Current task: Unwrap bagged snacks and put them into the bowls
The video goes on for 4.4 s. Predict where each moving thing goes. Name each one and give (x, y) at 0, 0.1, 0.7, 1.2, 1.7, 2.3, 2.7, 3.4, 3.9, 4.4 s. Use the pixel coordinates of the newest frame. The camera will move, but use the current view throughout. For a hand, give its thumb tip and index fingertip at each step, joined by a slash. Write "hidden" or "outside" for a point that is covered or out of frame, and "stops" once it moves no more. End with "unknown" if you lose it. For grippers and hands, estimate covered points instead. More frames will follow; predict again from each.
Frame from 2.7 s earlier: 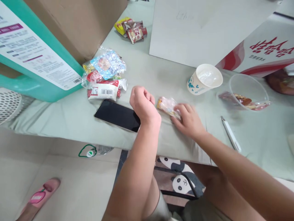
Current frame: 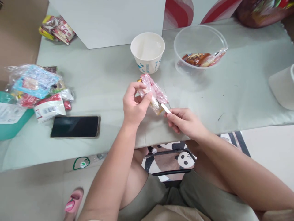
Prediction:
red and yellow snack packets: (154, 93) (149, 91) (157, 103) (157, 101) (163, 118) (164, 103) (164, 101) (154, 99) (155, 97) (161, 103)
clear plastic wrap sheet: (155, 93) (150, 90) (158, 102) (166, 105) (161, 135) (166, 115) (168, 107) (161, 106) (155, 87) (158, 120)
white utility knife: (168, 112) (167, 111) (191, 96) (200, 98) stops
left hand: (155, 92)/(145, 91) (150, 89)/(139, 89) (153, 95)/(152, 93) (151, 92)/(148, 90) (167, 117)/(162, 85) (162, 94)/(155, 98) (164, 93)/(157, 100) (142, 89)/(144, 88) (157, 103)/(157, 103) (162, 105)/(156, 105)
right hand: (164, 115)/(168, 123) (164, 115)/(168, 124) (186, 99)/(186, 91) (177, 113)/(178, 115) (173, 113)/(173, 104) (169, 102)/(173, 92) (168, 101)/(169, 98) (167, 102)/(168, 95) (161, 113)/(152, 107) (167, 108)/(168, 100)

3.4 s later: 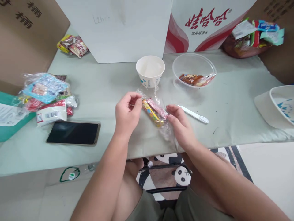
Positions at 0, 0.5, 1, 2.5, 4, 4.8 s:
red and yellow snack packets: (154, 111) (155, 109) (160, 114) (165, 117) (187, 75) (187, 75)
clear plastic wrap sheet: (161, 118) (156, 101) (157, 130) (168, 124) (171, 113) (164, 107)
left hand: (144, 101)/(146, 101) (156, 115)/(156, 115) (161, 117)/(155, 116) (151, 111)/(147, 112) (123, 106)/(122, 109) (130, 94)/(130, 96)
right hand: (166, 115)/(167, 108) (160, 124)/(152, 118) (166, 120)/(167, 112) (161, 119)/(167, 105) unknown

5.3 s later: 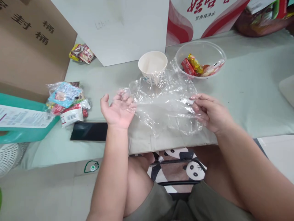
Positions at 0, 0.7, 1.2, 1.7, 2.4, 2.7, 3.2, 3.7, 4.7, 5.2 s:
clear plastic wrap sheet: (163, 103) (169, 128) (166, 101) (167, 104) (167, 107) (165, 105) (159, 109) (167, 104) (170, 110) (171, 108)
left hand: (109, 91)/(124, 94) (155, 122)/(156, 119) (142, 95)/(143, 97) (132, 92)/(133, 95) (136, 100)/(134, 93) (132, 96)/(130, 98) (129, 90)/(125, 92) (138, 98)/(124, 86) (146, 95)/(149, 90) (162, 108)/(161, 103)
right hand: (193, 103)/(191, 100) (185, 109)/(181, 102) (191, 99)/(200, 84) (196, 104)/(206, 87) (194, 105)/(198, 92) (197, 102)/(200, 106) (184, 112)/(190, 105) (188, 102)/(197, 104) (170, 108)/(175, 111) (183, 103)/(189, 91)

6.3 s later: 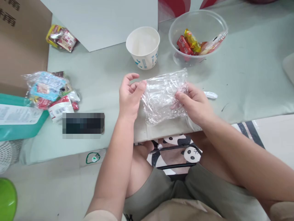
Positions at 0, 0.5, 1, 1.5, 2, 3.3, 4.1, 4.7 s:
clear plastic wrap sheet: (164, 96) (163, 89) (165, 99) (165, 96) (168, 92) (135, 30) hidden hidden
left hand: (148, 81)/(141, 79) (156, 90)/(154, 88) (156, 93)/(153, 94) (157, 93)/(154, 83) (168, 98)/(167, 80) (132, 82)/(134, 89) (1, 110)/(39, 115) (10, 116)/(30, 123)
right hand: (171, 93)/(175, 97) (171, 97)/(170, 89) (176, 93)/(179, 98) (166, 100)/(169, 97) (163, 96)/(162, 96) (144, 34)/(138, 10) (64, 92)/(46, 78) (47, 93)/(34, 75)

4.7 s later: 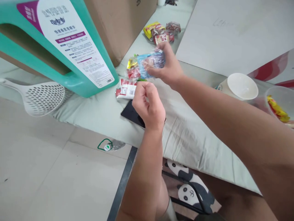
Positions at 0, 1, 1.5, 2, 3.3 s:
white utility knife: (265, 149) (265, 149) (265, 149) (265, 149) (277, 143)
plastic-wrapped blue snack bundle: (148, 64) (248, 136) (269, 142) (252, 143) (245, 144)
left hand: (147, 82)/(154, 98) (240, 134)/(251, 133) (278, 149)/(270, 116) unknown
right hand: (147, 71)/(155, 54) (252, 143)/(256, 143) (260, 153)/(270, 156) (250, 154)/(257, 154) (272, 151)/(269, 152)

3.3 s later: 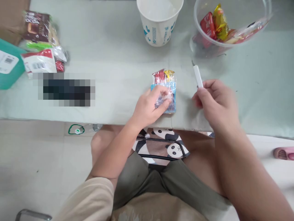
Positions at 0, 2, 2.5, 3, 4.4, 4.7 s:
white utility knife: (198, 79) (195, 86) (206, 87) stops
plastic-wrapped blue snack bundle: (164, 91) (156, 91) (169, 101) (171, 103) (164, 94) (166, 97)
left hand: (169, 100)/(168, 96) (156, 94)/(152, 86) (168, 107)/(166, 84) (169, 108)/(164, 80) (156, 87)/(151, 86) (158, 91)/(161, 87)
right hand: (196, 90)/(197, 93) (198, 97)/(193, 91) (172, 101)/(172, 93) (190, 70)/(192, 76) (186, 108)/(188, 113) (175, 109)/(170, 110)

